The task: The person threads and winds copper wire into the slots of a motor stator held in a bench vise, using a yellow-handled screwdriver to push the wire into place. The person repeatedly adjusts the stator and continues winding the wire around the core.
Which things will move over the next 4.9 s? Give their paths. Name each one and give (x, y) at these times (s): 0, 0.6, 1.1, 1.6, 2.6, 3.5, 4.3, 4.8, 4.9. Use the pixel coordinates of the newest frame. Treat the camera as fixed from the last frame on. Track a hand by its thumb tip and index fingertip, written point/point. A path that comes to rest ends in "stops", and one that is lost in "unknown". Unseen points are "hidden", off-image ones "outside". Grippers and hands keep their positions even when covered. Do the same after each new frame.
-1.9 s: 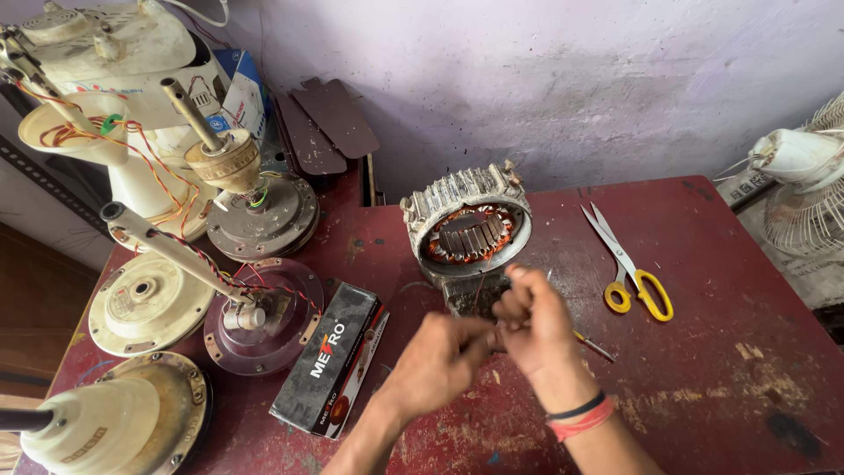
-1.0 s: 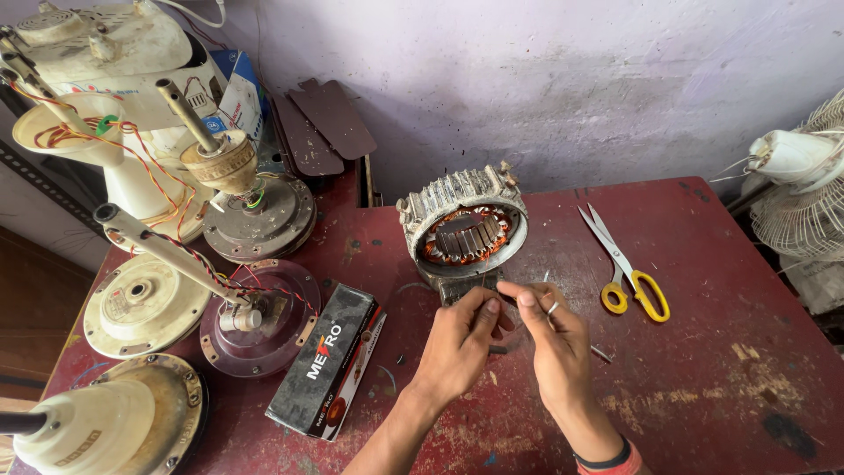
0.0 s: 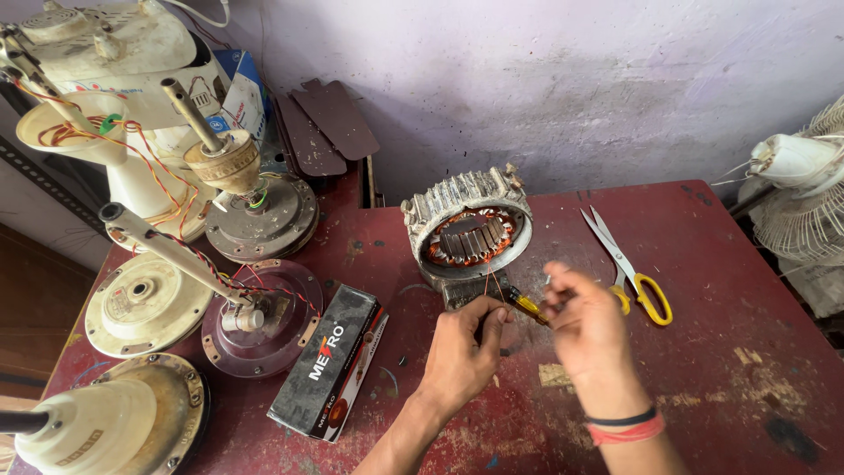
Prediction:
thin copper wire: (498, 290) (499, 304) (492, 292) (491, 297) (497, 306) (497, 312) (501, 326) (506, 321) (499, 334)
left hand: (502, 313)/(507, 318) (492, 323)/(490, 316) (491, 333)/(486, 329) (502, 320)/(504, 316) (489, 323)/(492, 316) (485, 329)/(492, 323) (490, 351)/(498, 337) (486, 348)/(494, 341) (487, 347)/(495, 345)
right hand: (561, 272)/(559, 275) (518, 304)/(513, 307) (512, 309)/(507, 312) (511, 310)/(506, 312) (507, 315)/(504, 290) (520, 327)/(506, 310) (513, 346)/(517, 339) (530, 344)/(523, 326) (523, 362)/(506, 343)

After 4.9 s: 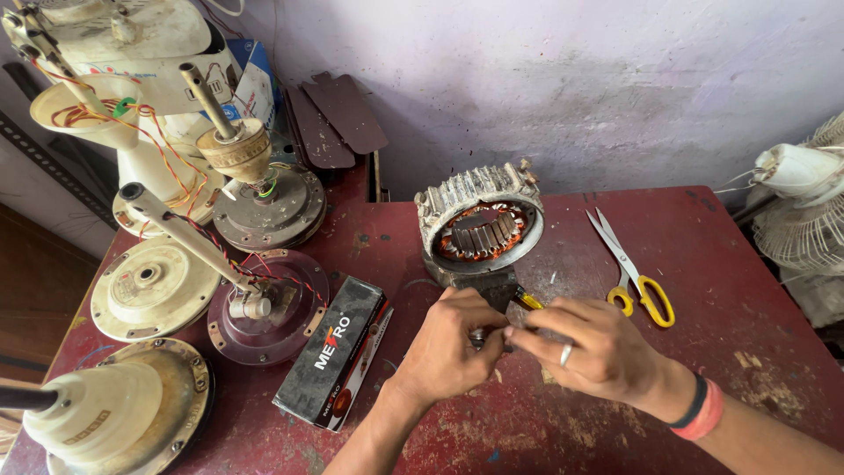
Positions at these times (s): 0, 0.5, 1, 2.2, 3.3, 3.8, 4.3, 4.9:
left hand: (495, 338)/(503, 337) (497, 332)/(504, 329) (495, 338)/(501, 338) (484, 338)/(494, 340) (485, 345)/(491, 342) (487, 343)/(492, 340) (486, 346)/(496, 349) (487, 350)/(491, 350)
right hand: (531, 354)/(514, 334) (511, 342)/(511, 320) (515, 339)/(523, 333) (528, 330)/(522, 314) (511, 348)/(513, 339) (521, 342)/(516, 326) (515, 332)/(513, 338) (518, 330)/(514, 331)

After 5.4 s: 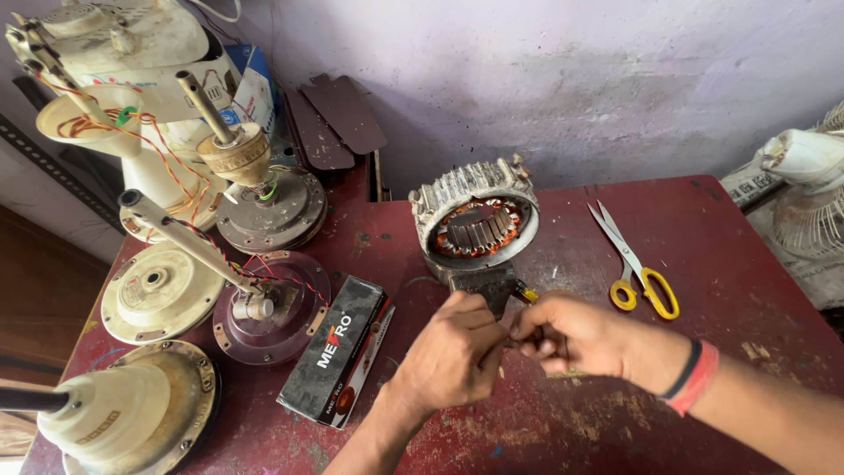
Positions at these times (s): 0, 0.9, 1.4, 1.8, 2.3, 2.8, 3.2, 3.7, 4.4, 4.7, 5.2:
yellow-handled scissors: (634, 264) (632, 259) (641, 282) (581, 350) (568, 349) (641, 283) (622, 290) (615, 301) (624, 304) stops
thin copper wire: (509, 332) (497, 293) (488, 279) (500, 282) (503, 296) (476, 297) (469, 328) (478, 340) (483, 323) (479, 315) (476, 315)
left hand: (490, 346)/(497, 349) (503, 293)/(506, 293) (498, 277)/(503, 275) (513, 283)/(513, 272) (519, 303)/(523, 293) (488, 299)/(482, 297) (473, 326)/(477, 322) (492, 358)/(484, 337) (492, 320)/(486, 311) (485, 309)/(477, 300) (475, 306)/(472, 293)
right hand: (510, 337)/(516, 343) (617, 299)/(646, 278) (658, 291)/(630, 286) (573, 450)/(563, 371) (552, 420)/(548, 350) (616, 307)/(648, 276) (618, 318)/(627, 285) (607, 330)/(614, 296) (508, 333)/(497, 306) (511, 315)/(497, 313) (506, 315)/(499, 322)

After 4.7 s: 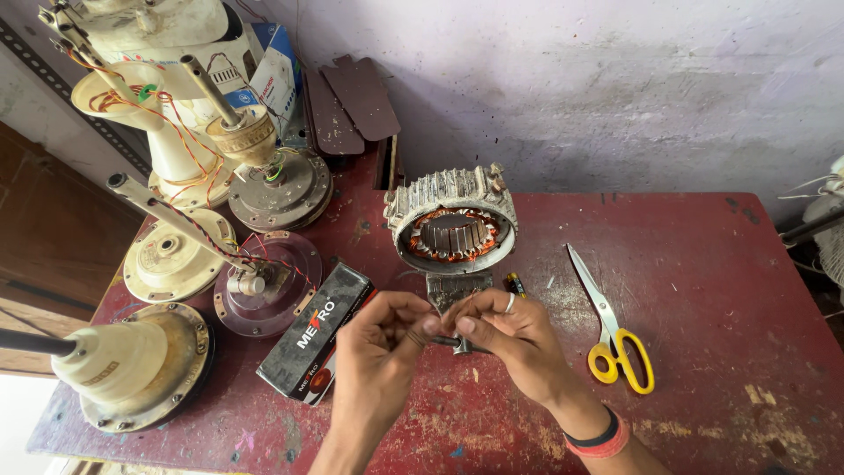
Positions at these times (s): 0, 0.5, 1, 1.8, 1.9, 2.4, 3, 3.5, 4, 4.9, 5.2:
thin copper wire: (446, 321) (442, 321) (446, 321) (473, 294) (473, 293) (477, 290) (477, 303) (487, 315) (480, 306) stops
left hand: (437, 320)/(432, 309) (421, 317)/(424, 303) (432, 324)/(435, 315) (414, 318)/(417, 308) (416, 320)/(418, 311) (421, 330)/(409, 297) (462, 275)/(448, 218) (465, 267)/(451, 231) stops
right hand: (465, 328)/(453, 324) (463, 327)/(458, 332) (453, 334)/(447, 329) (441, 337)/(443, 320) (441, 335)/(443, 322) (444, 349)/(445, 342) (457, 367)/(462, 363) (464, 396)/(470, 389) (484, 394)/(491, 367) (470, 262)/(476, 195) (471, 263)/(481, 197)

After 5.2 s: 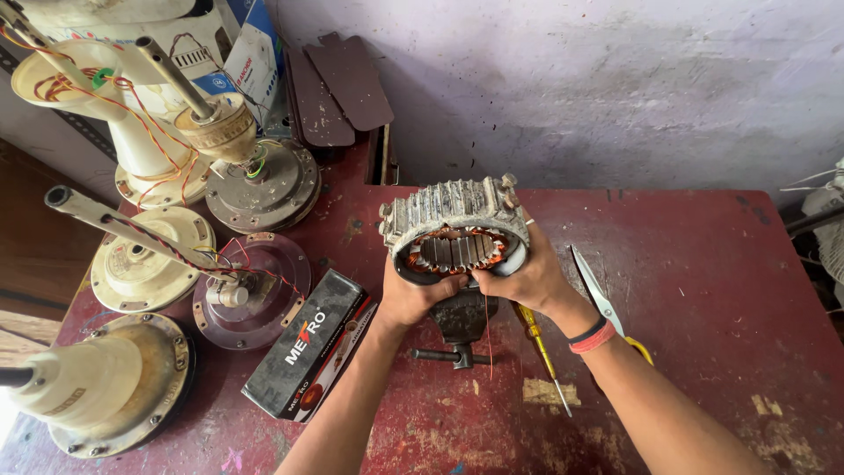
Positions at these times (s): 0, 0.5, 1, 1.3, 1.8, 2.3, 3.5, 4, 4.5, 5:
thin copper wire: (488, 332) (488, 332) (484, 348) (482, 355) (465, 385) (510, 357) (452, 283) (436, 375) (459, 265) (458, 266)
left hand: (466, 283)/(455, 240) (457, 299)/(421, 240) (460, 331)/(478, 309) (476, 342)/(485, 315) (473, 328)/(469, 316) (464, 314)/(460, 307) (422, 290)/(424, 305) (401, 203)/(449, 230) (410, 205)/(445, 209) (436, 203)/(457, 208)
right hand: (476, 279)/(487, 205) (509, 311)/(528, 257) (477, 417)/(477, 404) (477, 433)/(476, 422) (489, 331)/(491, 325) (552, 380)/(536, 372) (466, 308)/(477, 266) (454, 296)/(473, 258) (468, 288)/(473, 266) (479, 310)/(488, 284)

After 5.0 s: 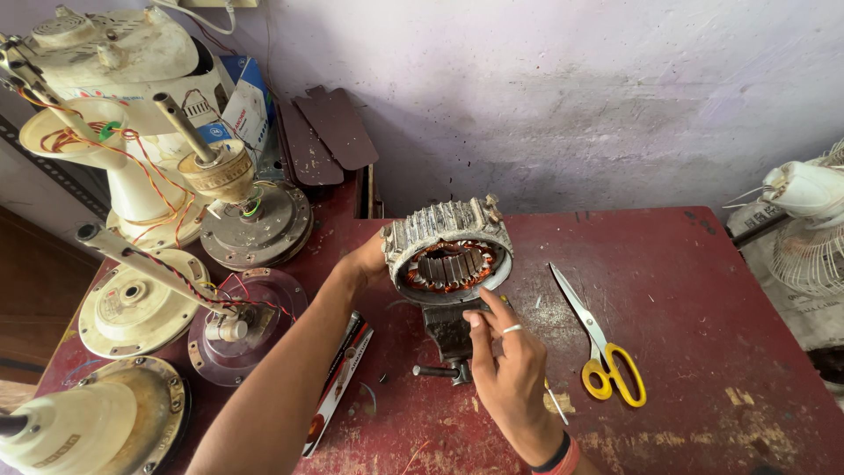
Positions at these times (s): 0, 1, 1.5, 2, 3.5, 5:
thin copper wire: (451, 282) (488, 311) (485, 316) (477, 308) (476, 302) (489, 335)
left hand: (425, 227)/(444, 231) (435, 260)/(450, 245) (418, 245)/(426, 225) (460, 309)/(427, 252) (464, 295)/(427, 249) (461, 298)/(443, 255)
right hand: (475, 319)/(481, 295) (493, 341)/(497, 321) (492, 355)/(494, 336) (477, 309)/(495, 293) (481, 301)/(484, 296) (483, 285)/(505, 206)

